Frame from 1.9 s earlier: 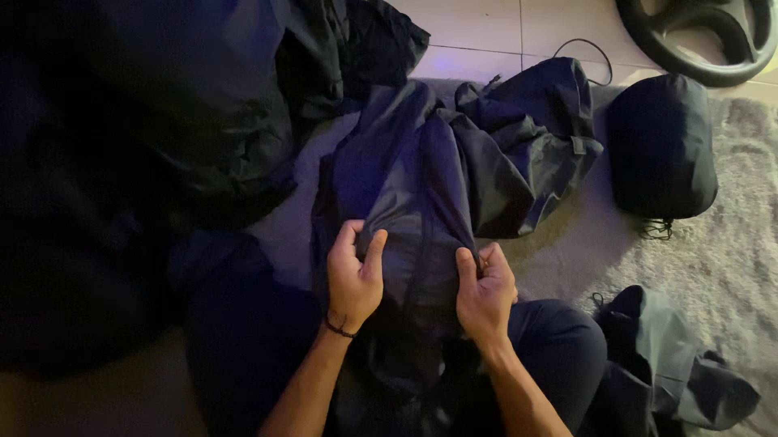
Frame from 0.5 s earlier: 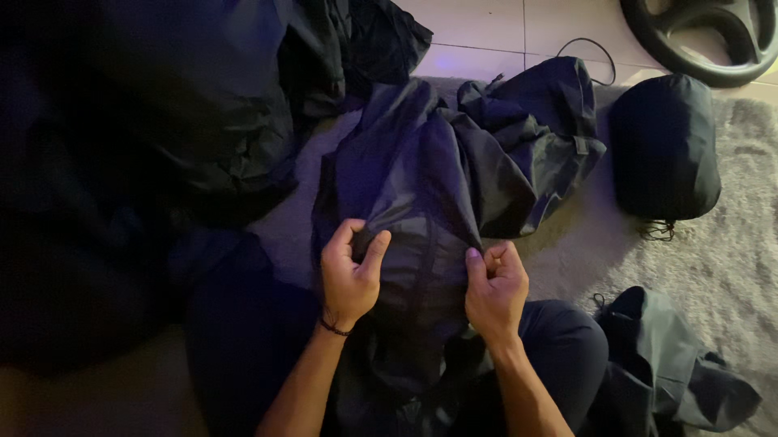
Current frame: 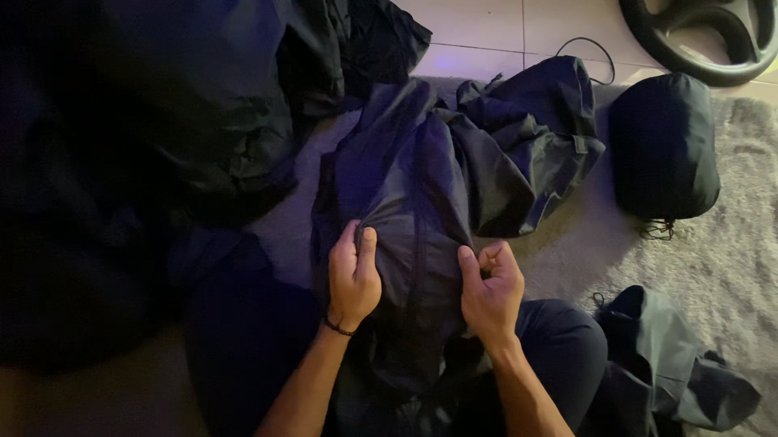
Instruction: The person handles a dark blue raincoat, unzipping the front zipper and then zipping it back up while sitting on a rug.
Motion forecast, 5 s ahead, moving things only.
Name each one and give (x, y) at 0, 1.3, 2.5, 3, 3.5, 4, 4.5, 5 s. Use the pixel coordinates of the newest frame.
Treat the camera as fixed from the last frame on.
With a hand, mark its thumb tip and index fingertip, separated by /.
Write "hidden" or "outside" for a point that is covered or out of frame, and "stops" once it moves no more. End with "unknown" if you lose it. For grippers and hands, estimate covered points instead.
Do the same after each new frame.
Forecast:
left hand: (367, 227)/(374, 246) (373, 262)/(357, 215) (387, 254)/(360, 279) (403, 256)/(404, 248) (385, 238)/(386, 255) (401, 257)/(402, 268) (371, 266)/(361, 244) (398, 248)/(395, 243)
right hand: (468, 248)/(479, 269) (443, 282)/(458, 284) (429, 276)/(433, 289) (450, 264)/(462, 290) (465, 258)/(478, 272) (460, 258)/(459, 264) (427, 272)/(432, 259) (438, 278)/(455, 283)

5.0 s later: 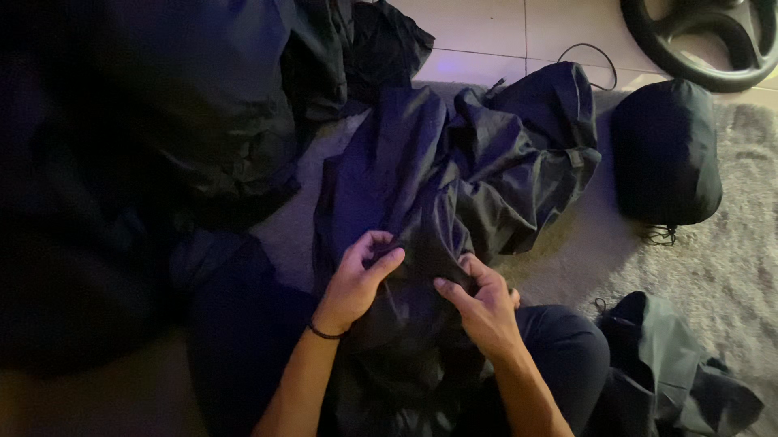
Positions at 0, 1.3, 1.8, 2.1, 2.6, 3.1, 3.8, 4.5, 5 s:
dark blue raincoat: (425, 225) (428, 226) (427, 229) (426, 233) (418, 258) (415, 299) (377, 246) (376, 247) (382, 261)
left hand: (399, 253)/(396, 247) (411, 263)/(409, 276) (383, 251)/(390, 247) (395, 289)/(417, 269) (437, 409)/(442, 418) outside (372, 252)/(363, 245) (377, 265)/(367, 251) (372, 261)/(368, 240)
right hand: (439, 283)/(456, 288) (479, 266)/(495, 262) (449, 294)/(461, 263) (484, 238)/(458, 249) (490, 223)/(488, 226) (553, 133)/(530, 110) (399, 281)/(406, 261) (395, 275)/(397, 263) (417, 307)/(424, 295)

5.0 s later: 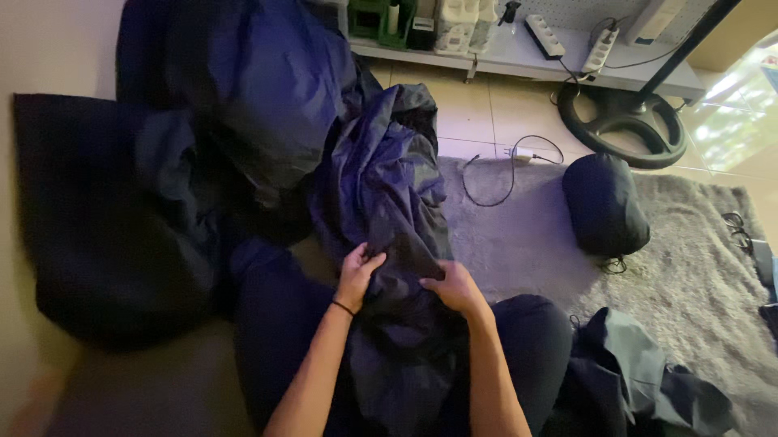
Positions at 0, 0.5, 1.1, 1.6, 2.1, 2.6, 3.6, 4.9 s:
dark blue raincoat: (395, 252) (396, 250) (399, 263) (397, 280) stops
left hand: (388, 254)/(385, 242) (386, 246)/(369, 236) (414, 360)/(396, 343) (406, 319)/(391, 338) (398, 350)/(386, 324) (397, 339)/(405, 337) (372, 325)/(374, 315) (385, 348)/(367, 320)
right hand: (421, 283)/(426, 278) (432, 264)/(432, 261) (464, 267)/(465, 270) (424, 357)/(435, 347) (437, 340)/(441, 359) (432, 358)/(440, 361) (427, 358)/(446, 374) (455, 324)/(460, 319)

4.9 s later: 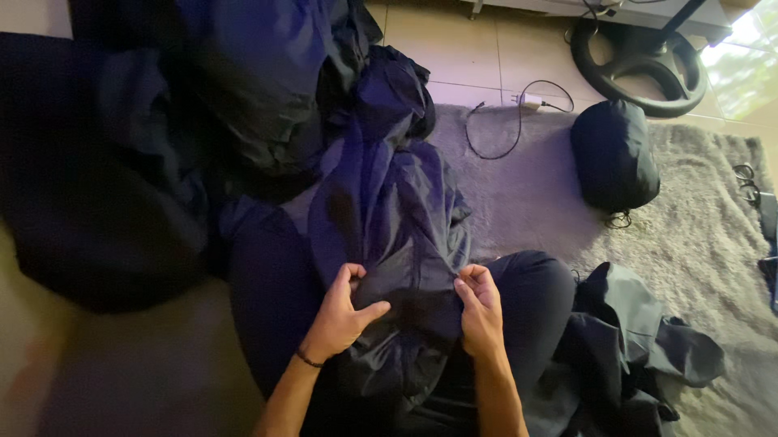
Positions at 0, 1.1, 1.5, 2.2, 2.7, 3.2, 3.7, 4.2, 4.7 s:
left hand: (385, 305)/(367, 278) (398, 268)/(379, 247) (385, 253)/(387, 262) (381, 246)/(365, 240) (376, 246)/(361, 240) (375, 246)/(366, 240) (378, 249)/(367, 245) (368, 246)/(360, 260) (384, 260)/(361, 254)
right hand: (457, 281)/(463, 276) (455, 267)/(451, 270) (434, 269)/(438, 272) (434, 261)/(442, 279) (429, 261)/(437, 278) (434, 266)/(448, 278) (442, 260)/(448, 267) stops

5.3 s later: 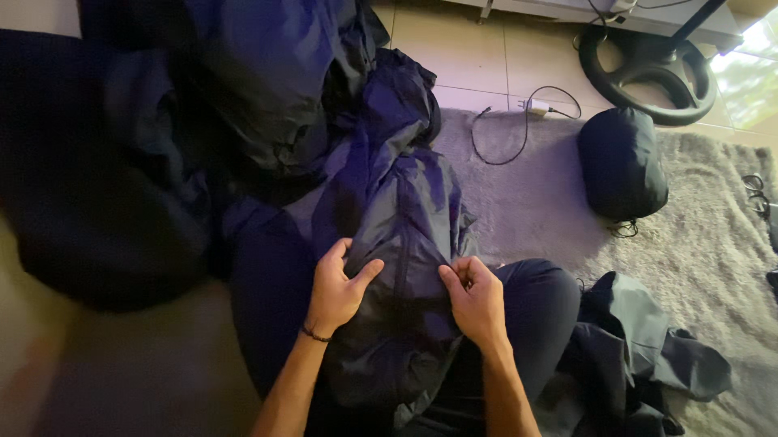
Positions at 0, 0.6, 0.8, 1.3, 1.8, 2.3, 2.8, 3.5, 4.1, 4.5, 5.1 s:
left hand: (378, 261)/(367, 255) (377, 273)/(366, 258) (379, 293)/(364, 276) (386, 319)/(359, 276) (398, 262)/(371, 242) (379, 226)/(375, 239) (382, 241)/(380, 242) (366, 331)/(346, 323) (403, 260)/(380, 259) (392, 244)/(381, 245) (398, 258)/(385, 244)
right hand: (444, 269)/(452, 280) (448, 279)/(456, 289) (442, 301)/(456, 309) (432, 332)/(443, 314) (432, 257)/(443, 253) (467, 237)/(464, 242) (451, 250)/(457, 266) (440, 348)/(451, 338) (419, 278)/(432, 277) (444, 255)/(463, 257) (450, 258)/(464, 275)

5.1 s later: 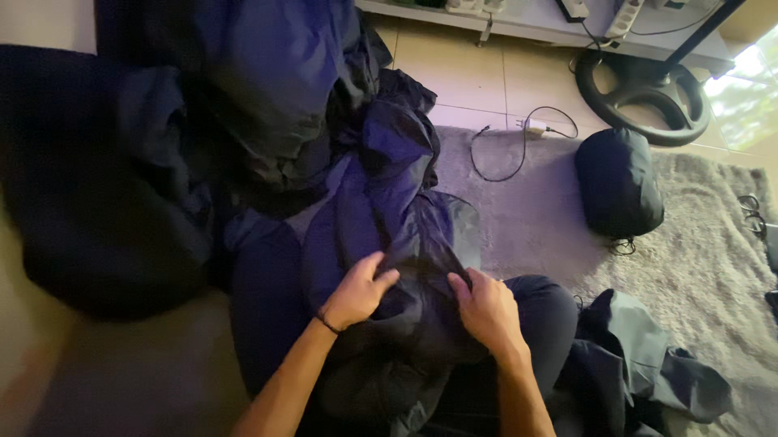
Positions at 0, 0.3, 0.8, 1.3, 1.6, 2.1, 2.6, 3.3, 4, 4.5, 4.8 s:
left hand: (397, 271)/(384, 258) (378, 246)/(377, 253) (364, 256)/(356, 264) (402, 242)/(377, 225) (408, 185)/(400, 190) (381, 160)/(343, 131) (349, 301)/(336, 309) (368, 269)/(344, 255) (428, 151)/(412, 161) (442, 262)/(427, 225) (410, 279)/(386, 252)
right hand: (449, 273)/(463, 290) (456, 264)/(464, 278) (444, 277)/(462, 300) (386, 384)/(409, 387) (382, 394)/(408, 394) (439, 326)/(461, 326) (441, 324)/(467, 330) (408, 294)/(418, 298) (416, 326)/(412, 328) (451, 282)/(458, 287) (424, 286)/(446, 296)

